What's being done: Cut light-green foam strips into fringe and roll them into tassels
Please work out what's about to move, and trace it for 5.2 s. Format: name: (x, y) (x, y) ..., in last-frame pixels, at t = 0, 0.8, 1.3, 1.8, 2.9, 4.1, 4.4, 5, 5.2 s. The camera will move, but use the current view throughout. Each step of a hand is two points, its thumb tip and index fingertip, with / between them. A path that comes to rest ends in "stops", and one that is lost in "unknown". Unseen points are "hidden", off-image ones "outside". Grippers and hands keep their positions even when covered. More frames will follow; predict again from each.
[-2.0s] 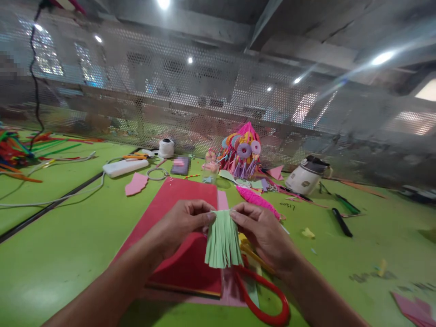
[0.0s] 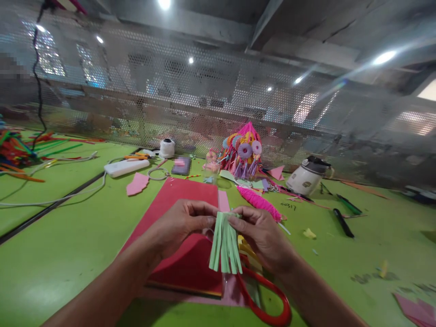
light-green fringed foam strip: (225, 241) (225, 227) (223, 229) (220, 226) (230, 226) (232, 230) stops
left hand: (220, 221)/(225, 217) (223, 212)/(218, 216) (218, 207)/(215, 209) (217, 204)/(212, 198) (212, 208)/(214, 204) (228, 218)/(235, 221) (222, 211)/(223, 219) (225, 216)/(219, 220) (221, 213)/(216, 218)
right hand: (227, 219)/(227, 222) (236, 215)/(231, 216) (237, 214)/(228, 215) (234, 216)/(232, 220) (235, 217)/(238, 228) (233, 219)/(233, 225) (237, 214)/(237, 219) (231, 218)/(232, 198) (236, 214)/(236, 200)

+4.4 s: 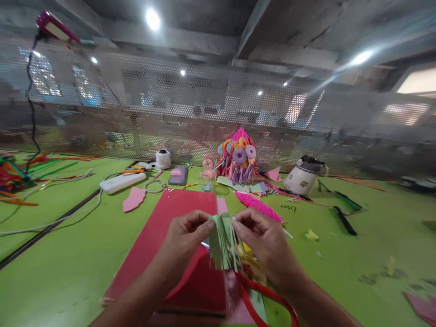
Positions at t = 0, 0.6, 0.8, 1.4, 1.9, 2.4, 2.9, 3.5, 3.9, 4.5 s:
light-green fringed foam strip: (224, 241) (225, 243) (227, 242) (219, 241) (224, 248) (219, 244) (221, 249) (221, 254) (225, 258) (227, 258)
left hand: (218, 221)/(219, 229) (221, 226)/(216, 231) (217, 224)/(212, 229) (218, 223)/(213, 231) (218, 225)/(220, 237) (211, 216)/(209, 229) (209, 217)/(207, 225) (224, 232)/(217, 230) (222, 234)/(215, 233) (224, 231)/(223, 230)
right hand: (233, 223)/(234, 228) (227, 228)/(227, 207) (233, 223)/(231, 208) (232, 227)/(231, 224) (226, 232)/(224, 238) (238, 215)/(232, 205) (227, 229)/(221, 237) (223, 235)/(221, 242) (227, 249)/(221, 235) (229, 249)/(217, 219)

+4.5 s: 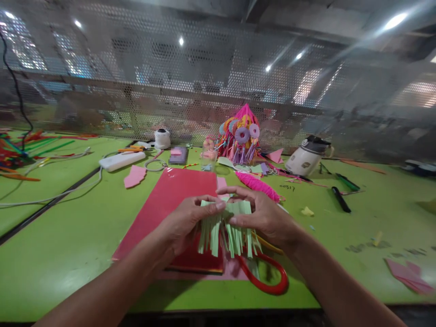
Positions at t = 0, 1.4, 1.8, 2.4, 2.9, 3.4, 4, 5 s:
light-green fringed foam strip: (227, 227) (218, 207) (213, 206) (226, 271) (225, 240) (231, 242) (228, 234) (218, 213)
left hand: (225, 203)/(224, 204) (214, 194)/(210, 200) (210, 191)/(207, 195) (228, 247)/(227, 239) (219, 205)/(222, 196) (234, 219)/(234, 210) (231, 218)/(232, 211) (216, 199)/(211, 198)
right hand: (229, 220)/(218, 193) (221, 223)/(218, 180) (219, 227)/(218, 177) (236, 237)/(224, 226) (236, 222)/(231, 223) (229, 213)/(225, 217) (229, 210)/(221, 202) (230, 201)/(223, 191)

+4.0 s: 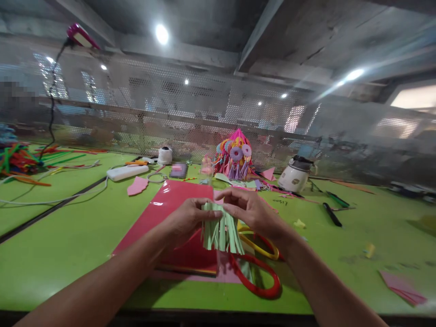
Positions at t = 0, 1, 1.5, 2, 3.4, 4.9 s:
light-green fringed foam strip: (221, 229) (213, 216) (184, 188) (180, 182) (180, 183) (187, 189)
large scissors with red and yellow handles: (244, 253) (244, 253) (238, 247) hidden (227, 216) (227, 223)
left hand: (224, 214)/(225, 210) (211, 201)/(207, 201) (180, 178)/(180, 176) (175, 172)/(173, 169) (177, 167)/(173, 169) (183, 173)/(182, 176)
right hand: (222, 208)/(216, 201) (223, 204)/(218, 197) (234, 242)/(228, 228) unknown

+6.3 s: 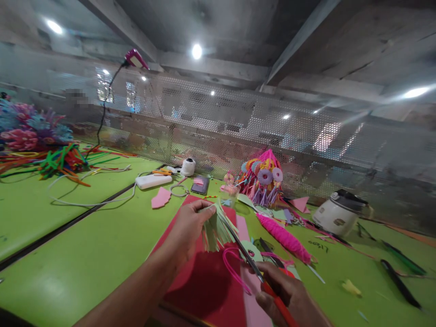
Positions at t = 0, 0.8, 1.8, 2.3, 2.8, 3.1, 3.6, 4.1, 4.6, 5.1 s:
light-green fringed foam strip: (218, 226) (220, 228) (223, 230) (224, 230) (224, 228) (224, 231) (224, 226) (220, 221) (228, 253) (232, 262)
large scissors with red and yellow handles: (260, 275) (259, 274) (263, 280) (265, 282) (268, 284) (272, 291) (271, 287) (285, 276) outside outside
left hand: (219, 207)/(216, 211) (221, 208)/(218, 213) (222, 209)/(220, 211) (221, 210)/(221, 213) (221, 211)/(219, 212) (222, 212)/(219, 214) (219, 212)/(215, 211) (215, 207)/(211, 205) (230, 233)/(229, 229) (233, 247)/(237, 230)
right hand: (253, 288)/(248, 279) (254, 285)/(243, 268) (251, 285)/(242, 263) unknown

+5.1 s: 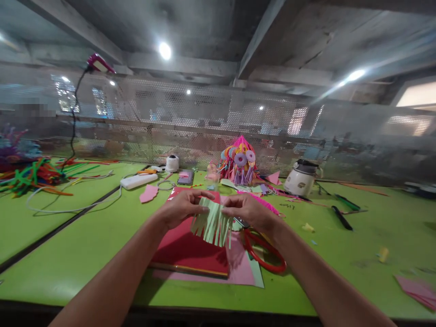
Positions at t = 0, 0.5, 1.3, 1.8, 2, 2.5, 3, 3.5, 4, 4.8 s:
light-green fringed foam strip: (213, 222) (216, 225) (220, 227) (218, 220) (220, 223) (219, 220) (219, 218) (211, 207) (204, 205) (221, 220)
left hand: (211, 209)/(215, 198) (210, 207)/(213, 200) (214, 210)/(212, 209) (214, 207)/(210, 205) (217, 210)/(218, 208) (218, 203)/(219, 206) (216, 197)/(218, 206) (199, 191)/(197, 194) (189, 185)/(187, 190) (200, 192)/(199, 191)
right hand: (221, 212)/(224, 216) (226, 212)/(223, 215) (223, 213)/(228, 217) (220, 200)/(224, 207) (217, 205)/(223, 213) (220, 205)/(219, 210) (220, 208)/(218, 213) (230, 204)/(231, 207) (240, 197)/(236, 197) (224, 208)/(216, 200)

